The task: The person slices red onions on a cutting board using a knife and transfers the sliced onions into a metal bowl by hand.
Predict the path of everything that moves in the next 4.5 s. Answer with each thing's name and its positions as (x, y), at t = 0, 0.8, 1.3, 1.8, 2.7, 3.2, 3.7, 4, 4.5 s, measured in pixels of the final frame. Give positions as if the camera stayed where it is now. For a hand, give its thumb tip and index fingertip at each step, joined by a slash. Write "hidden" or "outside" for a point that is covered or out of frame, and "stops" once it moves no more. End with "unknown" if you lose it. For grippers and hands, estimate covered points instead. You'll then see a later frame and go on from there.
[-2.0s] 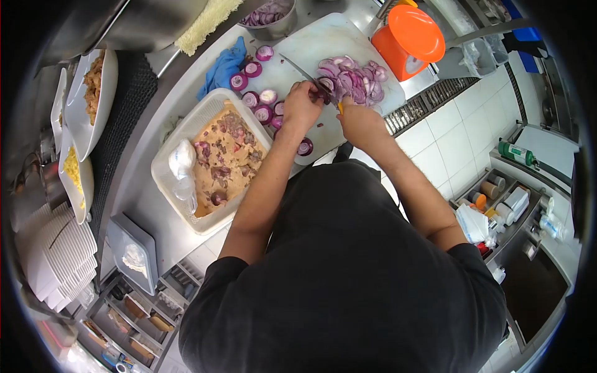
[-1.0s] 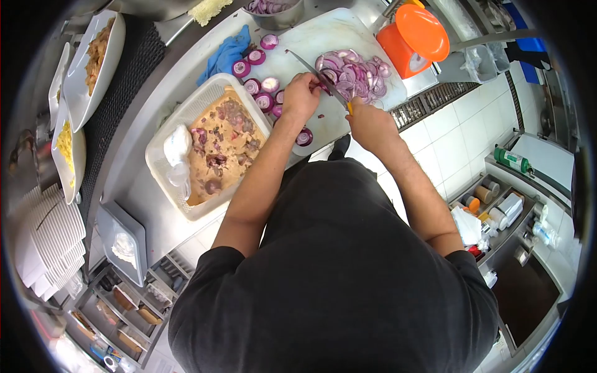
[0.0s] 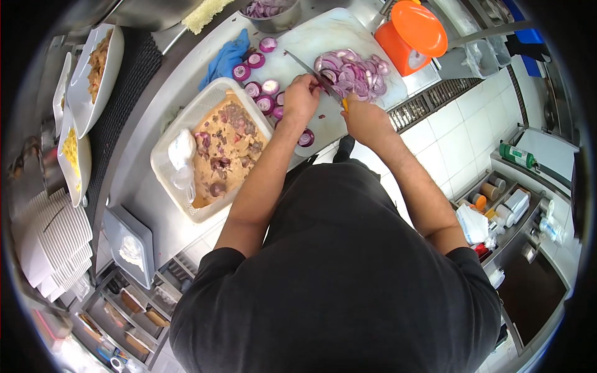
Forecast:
yellow-handled knife: (322, 81) (331, 99) (330, 100) (332, 80) (322, 73) (319, 71) (322, 72) (319, 71) (323, 68)
left hand: (317, 89)/(315, 84) (327, 69)/(324, 60) (343, 82)/(329, 63) (326, 97)/(320, 79) (325, 96)/(320, 81) (325, 95)/(318, 81) (325, 96)/(319, 82) (325, 95)/(324, 82) (336, 94)/(322, 78)

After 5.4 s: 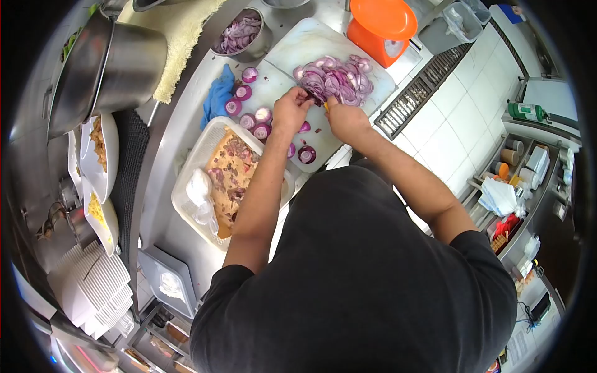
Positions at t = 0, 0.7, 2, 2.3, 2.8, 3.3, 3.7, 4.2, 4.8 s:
yellow-handled knife: (301, 86) (302, 87) (315, 96) (312, 96) (307, 94) (305, 96) stops
peeled red onion: (304, 127) (304, 127) (311, 115) stops
left hand: (312, 101)/(305, 96) (312, 102)/(305, 97) (304, 119)/(311, 109) (308, 116)/(311, 106) (313, 115)/(310, 106) stops
right hand: (333, 116)/(335, 110) (332, 120)/(335, 114) (341, 123)/(349, 115) (337, 124)/(345, 116) (334, 123)/(342, 115) (331, 127)/(338, 120) stops

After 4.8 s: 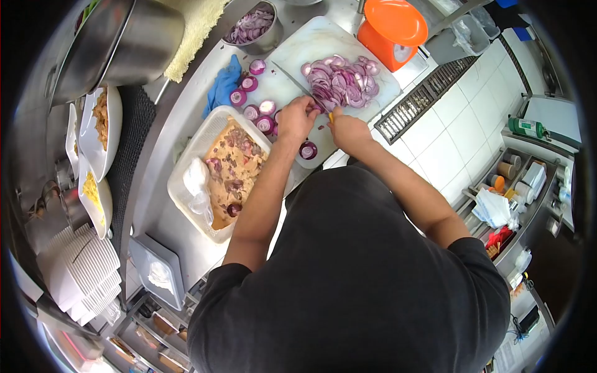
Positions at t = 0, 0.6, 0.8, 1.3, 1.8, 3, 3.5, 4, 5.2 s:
yellow-handled knife: (308, 92) (312, 92) (315, 93) (311, 92) (309, 94) (320, 98) (318, 96) (309, 101) (310, 102)
peeled red onion: (281, 117) (281, 117) (281, 117) (281, 117) (281, 117) (286, 116) (313, 108) stops
left hand: (318, 113)/(313, 105) (319, 110)/(315, 104) (320, 110)/(317, 103) (315, 110)/(314, 106) (315, 111)/(313, 107) (286, 120)/(282, 110) (318, 117)/(309, 100) (316, 117)/(303, 106) (314, 121)/(306, 107)
right hand: (331, 127)/(339, 119) (338, 123)/(346, 115) (342, 123)/(349, 115) (337, 125)/(345, 117) (331, 127)/(340, 118) (344, 126)/(353, 119) (343, 128)/(353, 120) (338, 134)/(346, 126) (337, 131)/(345, 121)

